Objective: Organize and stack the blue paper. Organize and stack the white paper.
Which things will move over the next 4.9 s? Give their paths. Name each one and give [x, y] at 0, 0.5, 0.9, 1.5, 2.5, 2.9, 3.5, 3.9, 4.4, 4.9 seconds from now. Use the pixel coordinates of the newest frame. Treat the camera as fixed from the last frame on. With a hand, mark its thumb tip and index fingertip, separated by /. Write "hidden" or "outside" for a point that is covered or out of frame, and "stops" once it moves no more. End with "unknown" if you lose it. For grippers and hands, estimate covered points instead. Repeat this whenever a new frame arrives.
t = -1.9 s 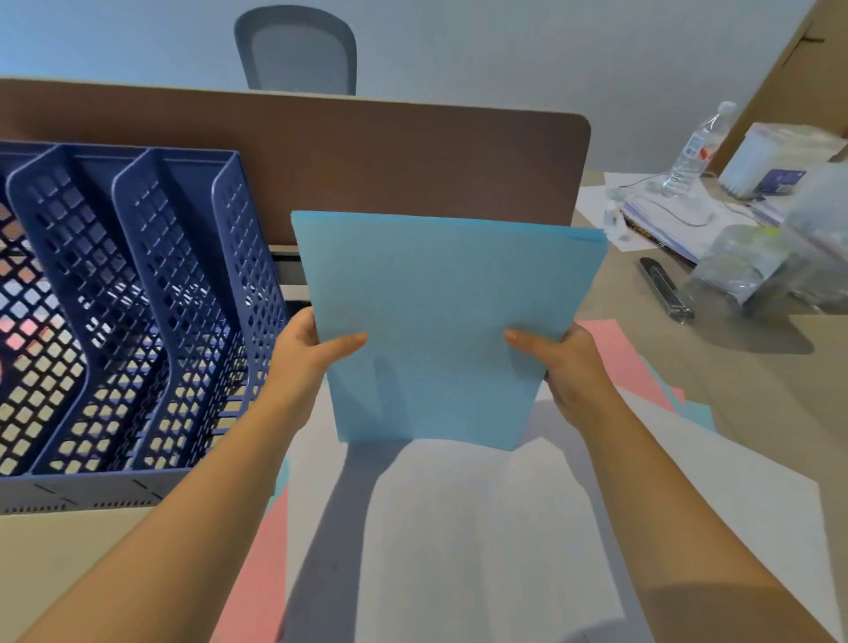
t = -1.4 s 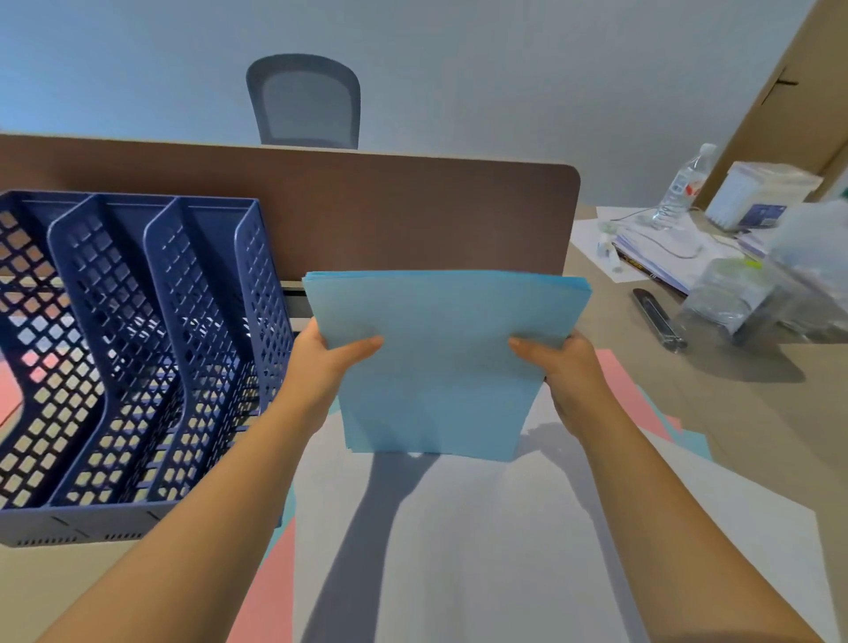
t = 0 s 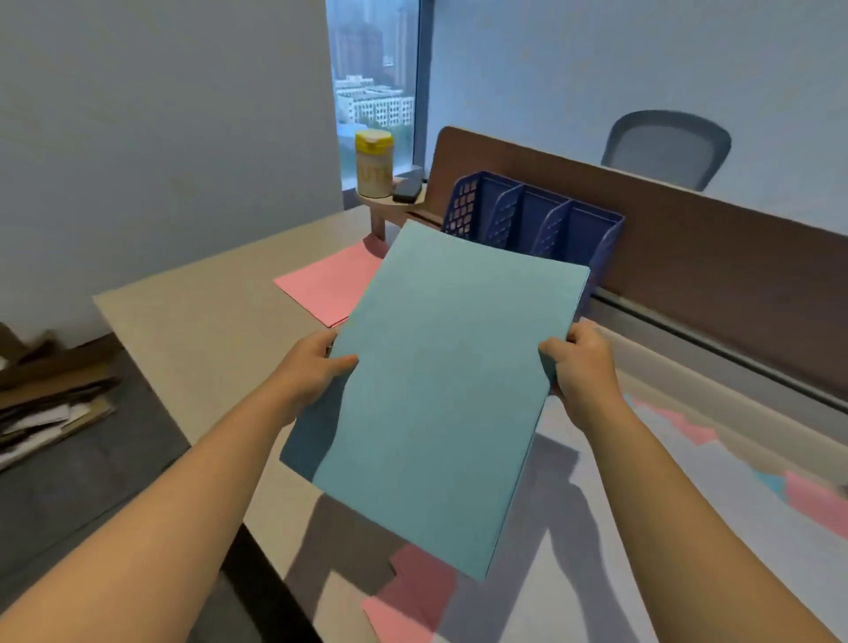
blue paper stack: [437, 384] [243, 347] [232, 359] [343, 347] stops
white paper stack: [583, 544] [583, 544] [583, 544] [583, 544] [583, 544] [629, 618] [609, 559] [650, 608] [650, 612] [637, 603]
left hand: [356, 359]/[368, 346] [204, 322]/[203, 321] [203, 331]/[195, 331] [241, 317]/[253, 303] [560, 542]/[570, 492] [580, 585]/[562, 504] [572, 484]/[570, 498] [603, 487]/[572, 456] [663, 552]/[613, 484] [619, 574]/[592, 551]
right hand: [539, 349]/[538, 345] [349, 339]/[343, 334] [321, 358]/[314, 352] [334, 344]/[354, 338] outside outside [682, 585]/[698, 623] outside [757, 612]/[824, 620] outside

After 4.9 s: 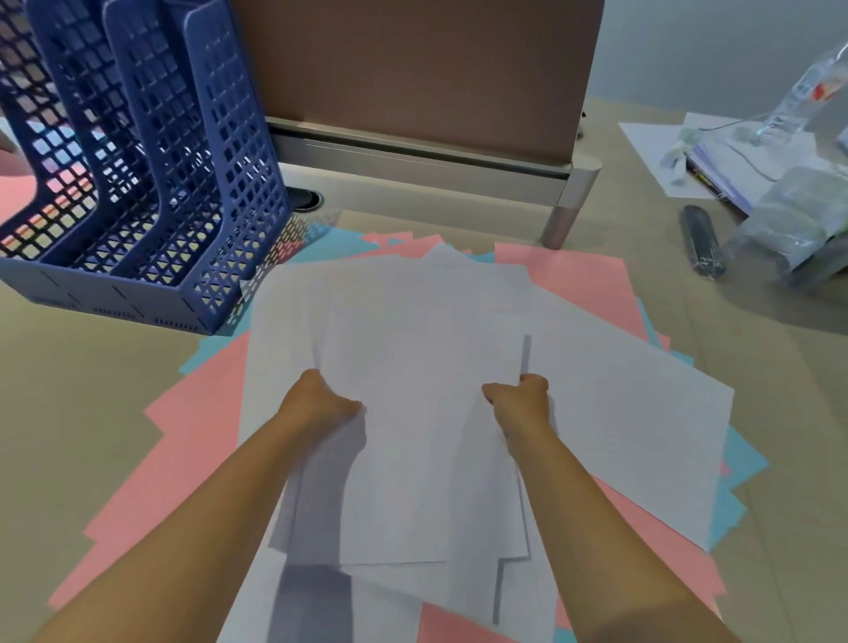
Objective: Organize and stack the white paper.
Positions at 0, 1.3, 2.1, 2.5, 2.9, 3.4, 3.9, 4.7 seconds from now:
white paper stack: [417, 411] [400, 428] [409, 409] [373, 410] [348, 402] [355, 397] [404, 403] [419, 400]
left hand: [358, 403]/[336, 395] [291, 419]/[293, 416] [339, 417]/[318, 391] [288, 425]/[291, 410] [254, 412]/[252, 394] [261, 402]/[260, 389] [281, 352]/[271, 374] [323, 338]/[313, 336]
right hand: [486, 389]/[505, 380] [489, 370]/[516, 358] [487, 407]/[480, 379] [475, 387]/[475, 368] [491, 387]/[498, 374] [487, 384]/[490, 382] [475, 336]/[490, 332] [507, 360]/[502, 357]

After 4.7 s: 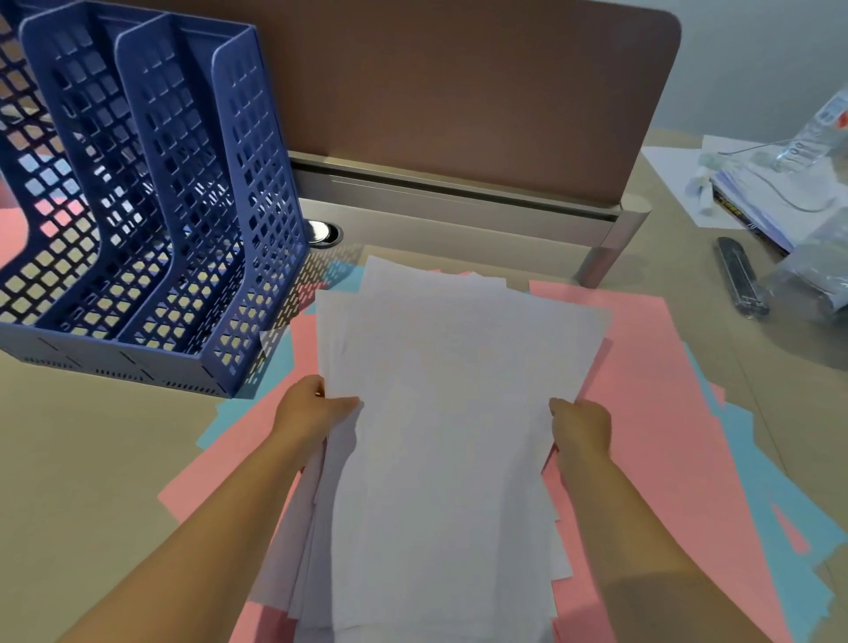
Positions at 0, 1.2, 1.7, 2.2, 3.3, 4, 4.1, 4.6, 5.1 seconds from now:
white paper stack: [444, 444] [452, 438] [433, 403] [436, 222] [431, 334] [436, 285] [436, 279] [444, 247] [437, 265]
left hand: [356, 399]/[345, 396] [369, 392]/[352, 368] [336, 386]/[340, 362] [312, 290]/[311, 229] [330, 308]/[307, 255] [349, 261]/[338, 228] [366, 265]/[347, 234] [391, 301]/[377, 268] [369, 245]/[359, 207]
right hand: [556, 417]/[554, 418] [550, 383]/[539, 393] [513, 402]/[509, 383] [573, 270]/[563, 243] [517, 323]/[536, 282] [513, 255]/[537, 235] [504, 277]/[522, 253] [485, 303]/[498, 287] [506, 272]/[520, 244]

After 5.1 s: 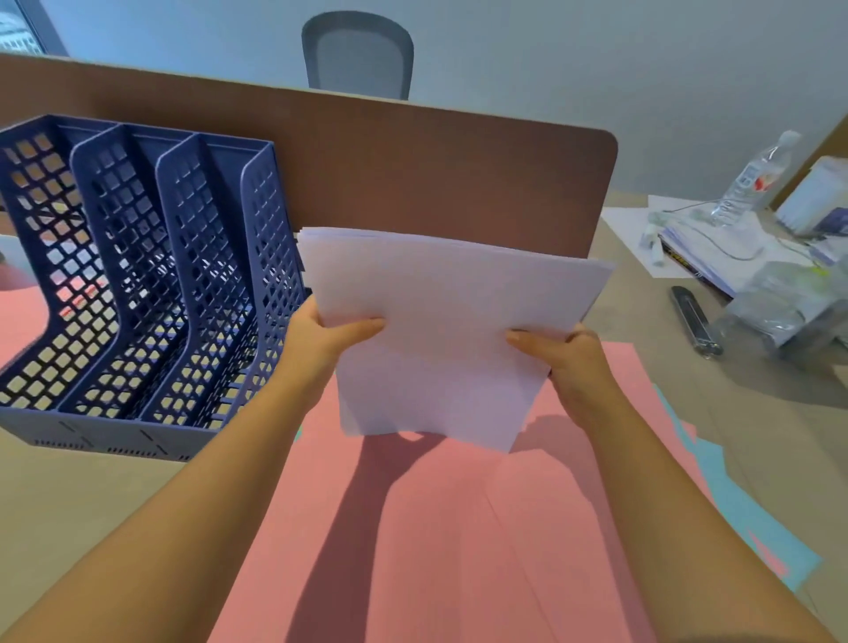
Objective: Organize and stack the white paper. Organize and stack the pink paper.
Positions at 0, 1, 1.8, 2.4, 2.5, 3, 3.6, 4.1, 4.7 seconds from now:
white paper stack: [440, 338] [356, 393] [6, 641] outside stops
loose pink paper bunch: [457, 517] [457, 517] [457, 517] [457, 517] [457, 517] [457, 517] [457, 515] [448, 503] [433, 484]
left hand: [383, 326]/[373, 293] [225, 423]/[238, 408] outside outside [1, 540]/[21, 506] [345, 542]/[335, 494] [428, 532]/[392, 507] [422, 529]/[368, 524] [362, 549]/[361, 557]
right hand: [499, 340]/[509, 317] [446, 385]/[430, 369] [112, 545]/[95, 563] [167, 501]/[194, 472] [221, 498]/[248, 465] [530, 536]/[552, 486] [535, 535]/[564, 490] [528, 535]/[553, 498] [585, 512]/[615, 475]

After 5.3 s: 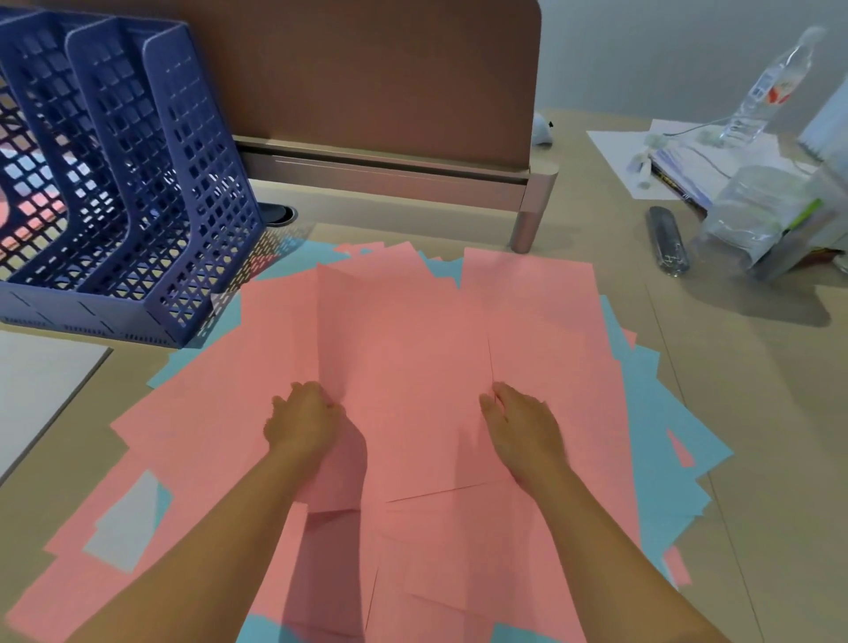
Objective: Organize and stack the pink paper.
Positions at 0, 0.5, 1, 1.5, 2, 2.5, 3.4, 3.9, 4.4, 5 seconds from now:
loose pink paper bunch: [411, 391] [365, 405] [345, 417] [335, 406] [344, 408] [329, 400] [202, 442] [105, 398] [197, 487] [216, 481]
left hand: [328, 403]/[321, 405] [265, 413]/[227, 403] [213, 397]/[171, 382] [190, 445]/[166, 438] [189, 396]/[171, 405] [179, 481]/[183, 463] [14, 452]/[21, 425] outside [19, 487]/[33, 476] [43, 479]/[40, 447]
right hand: [484, 397]/[493, 386] [433, 401]/[437, 390] [422, 385]/[431, 379] [395, 377]/[398, 372] [416, 387]/[416, 382] [388, 396]/[391, 387] [273, 420]/[265, 416] [141, 345]/[188, 292] [269, 413]/[321, 373] [245, 413]/[274, 385]

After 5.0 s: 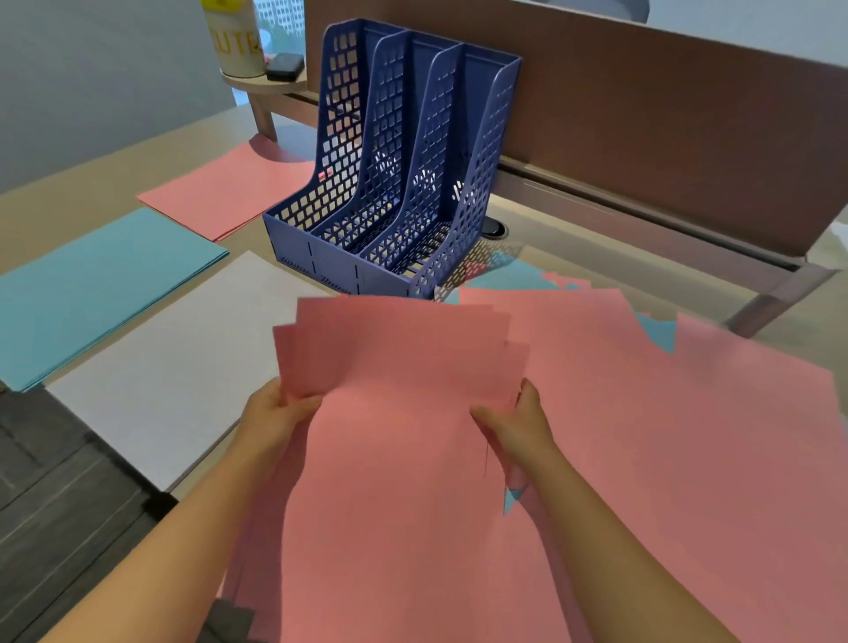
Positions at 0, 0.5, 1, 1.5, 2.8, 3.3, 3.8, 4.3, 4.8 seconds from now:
loose pink paper bunch: [398, 451] [509, 383] [589, 433] [626, 455] [587, 452] [577, 435] [577, 451] [569, 440] [575, 440]
left hand: [316, 403]/[325, 378] [435, 342]/[426, 341] [525, 379]/[517, 379] [590, 420]/[557, 360] [520, 396]/[511, 400] [512, 383]/[512, 383] [491, 376]/[491, 386] [485, 386]/[474, 382] [483, 395]/[470, 398]
right hand: [468, 407]/[488, 389] [596, 368]/[592, 351] [726, 453]/[734, 462] [689, 446]/[732, 438] [681, 445]/[723, 427] [656, 414]/[674, 392] [682, 454]/[692, 436] [664, 421]/[670, 402] [674, 393]/[664, 386]

